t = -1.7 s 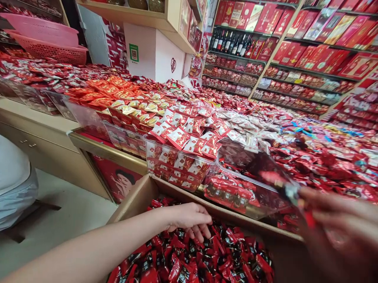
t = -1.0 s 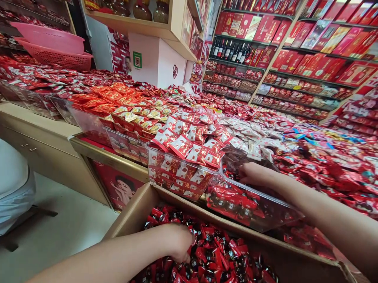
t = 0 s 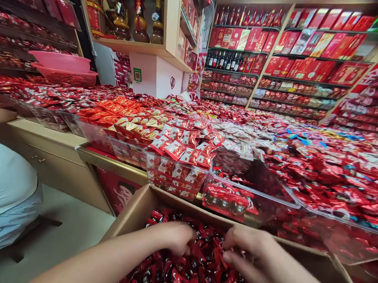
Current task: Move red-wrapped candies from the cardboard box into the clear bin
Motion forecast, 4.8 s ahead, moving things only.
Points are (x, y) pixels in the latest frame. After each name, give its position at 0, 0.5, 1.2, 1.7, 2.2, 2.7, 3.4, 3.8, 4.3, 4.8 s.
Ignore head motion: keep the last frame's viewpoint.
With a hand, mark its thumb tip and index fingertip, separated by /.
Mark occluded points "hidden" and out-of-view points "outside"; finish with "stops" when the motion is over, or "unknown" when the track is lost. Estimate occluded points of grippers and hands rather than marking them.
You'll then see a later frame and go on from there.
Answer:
red and black wrapped candy: hidden (216, 238) (250, 152) (227, 163) (227, 165) hidden hidden hidden hidden hidden
red and black wrapped candy: hidden hidden hidden hidden hidden (211, 238) (225, 241) (225, 245) (243, 265) (255, 173)
red and black wrapped candy: hidden hidden hidden hidden hidden (191, 253) (196, 264) (194, 261) (191, 262) (189, 264)
left hand: (191, 255)/(194, 251) (216, 255)/(219, 235) (178, 281)/(184, 264) (177, 267)/(179, 269) (185, 261)/(193, 264) (212, 235)/(215, 229) (217, 257)/(218, 249) (213, 250)/(215, 251) (207, 253)/(211, 252) (204, 256)/(209, 254)
right hand: (229, 252)/(228, 257) (219, 241)/(216, 241) (250, 151)/(249, 149) (228, 170)/(231, 172) (227, 166)/(231, 167) (228, 244)/(223, 227) (229, 234)/(232, 240) (229, 247)/(224, 233) (254, 262)/(240, 258) (268, 188)/(262, 187)

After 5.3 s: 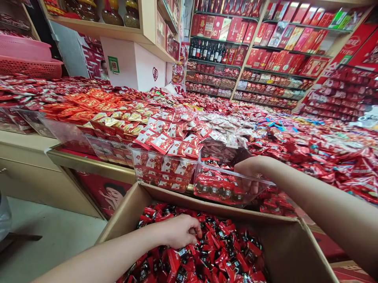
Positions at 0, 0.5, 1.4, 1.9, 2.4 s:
red and black wrapped candy: (182, 252) (213, 247) (231, 174) (236, 153) (237, 163)
left hand: (196, 243)/(201, 242) (217, 219)/(216, 212) (233, 143)/(235, 140) (232, 148)/(228, 141) (240, 169)/(234, 172)
right hand: (242, 193)/(242, 192) (237, 186)/(234, 187) unknown

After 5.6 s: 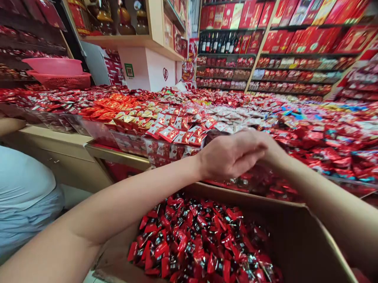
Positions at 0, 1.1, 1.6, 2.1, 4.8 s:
red and black wrapped candy: hidden (201, 193) (199, 189) (233, 141) hidden
left hand: (257, 158)/(267, 152) (206, 202)/(212, 204) (199, 195)/(201, 177) (198, 194)/(202, 191) (184, 234)/(188, 230)
right hand: (240, 146)/(234, 143) (208, 197)/(204, 196) (210, 197)/(209, 186) (236, 156)/(235, 150) (219, 133)/(216, 136)

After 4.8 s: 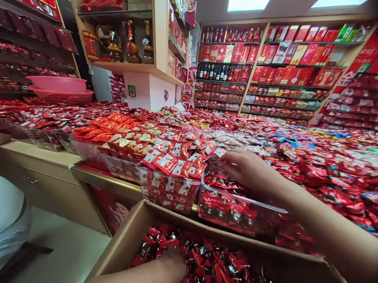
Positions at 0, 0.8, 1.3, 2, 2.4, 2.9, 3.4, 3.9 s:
red and black wrapped candy: hidden (229, 260) (248, 181) (226, 182) hidden hidden hidden hidden
left hand: outside (223, 263)/(220, 254) (205, 250)/(207, 252) outside outside outside outside/(201, 281) (213, 263)/(209, 276)
right hand: (223, 167)/(220, 168) (235, 256)/(239, 268) (252, 188)/(246, 181) (231, 189)/(224, 187) (228, 189)/(225, 186) (214, 239)/(209, 238) unknown

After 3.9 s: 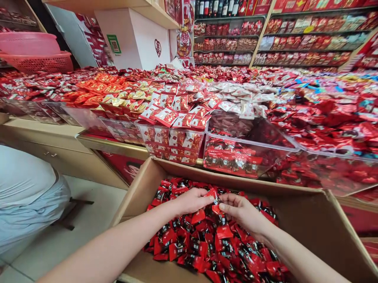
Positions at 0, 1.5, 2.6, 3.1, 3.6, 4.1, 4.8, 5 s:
red and black wrapped candy: (215, 200) (219, 133) hidden hidden hidden hidden hidden hidden
red and black wrapped candy: hidden hidden (198, 191) (212, 195) (250, 118) (237, 137) hidden hidden
red and black wrapped candy: hidden hidden hidden hidden (190, 193) (197, 200) (200, 207) (203, 197)
left hand: (214, 197)/(210, 206) (210, 203)/(201, 209) (203, 175)/(200, 189) (212, 185)/(209, 192) (196, 173)/(204, 184) (205, 183)/(206, 192) (208, 191)/(207, 199) (200, 185)/(210, 188)
right hand: (219, 204)/(217, 201) (221, 139)/(221, 134) (212, 170)/(206, 160) (218, 190)/(211, 188) (264, 134)/(258, 123) (239, 145)/(237, 142) (236, 145)/(226, 145) (235, 137)/(229, 138)

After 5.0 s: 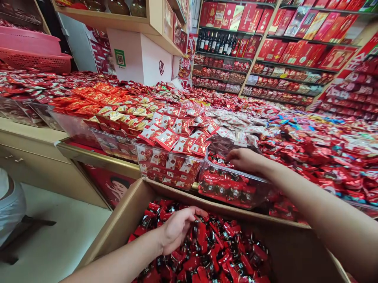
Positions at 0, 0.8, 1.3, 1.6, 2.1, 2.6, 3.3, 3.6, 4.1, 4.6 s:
red and black wrapped candy: (200, 232) (211, 226) (253, 199) (250, 154) hidden hidden hidden hidden hidden hidden
red and black wrapped candy: hidden hidden hidden hidden hidden hidden (202, 233) (207, 229) (209, 228) (214, 230)
left hand: (197, 217)/(207, 221) (207, 218)/(205, 218) (201, 223)/(207, 226) (200, 225)/(204, 220) (203, 233)/(205, 229) (203, 232)/(205, 229) (206, 221)/(200, 210) (212, 227)/(206, 216) (205, 213)/(201, 217) (211, 226)/(208, 218)
right hand: (232, 164)/(226, 164) (225, 235)/(219, 214) (271, 206)/(259, 195) (253, 156)/(251, 159) (245, 170)/(242, 169) (235, 173)/(234, 175) (212, 239)/(220, 244) (208, 239)/(214, 247) (215, 234)/(211, 234) (219, 226)/(217, 228)

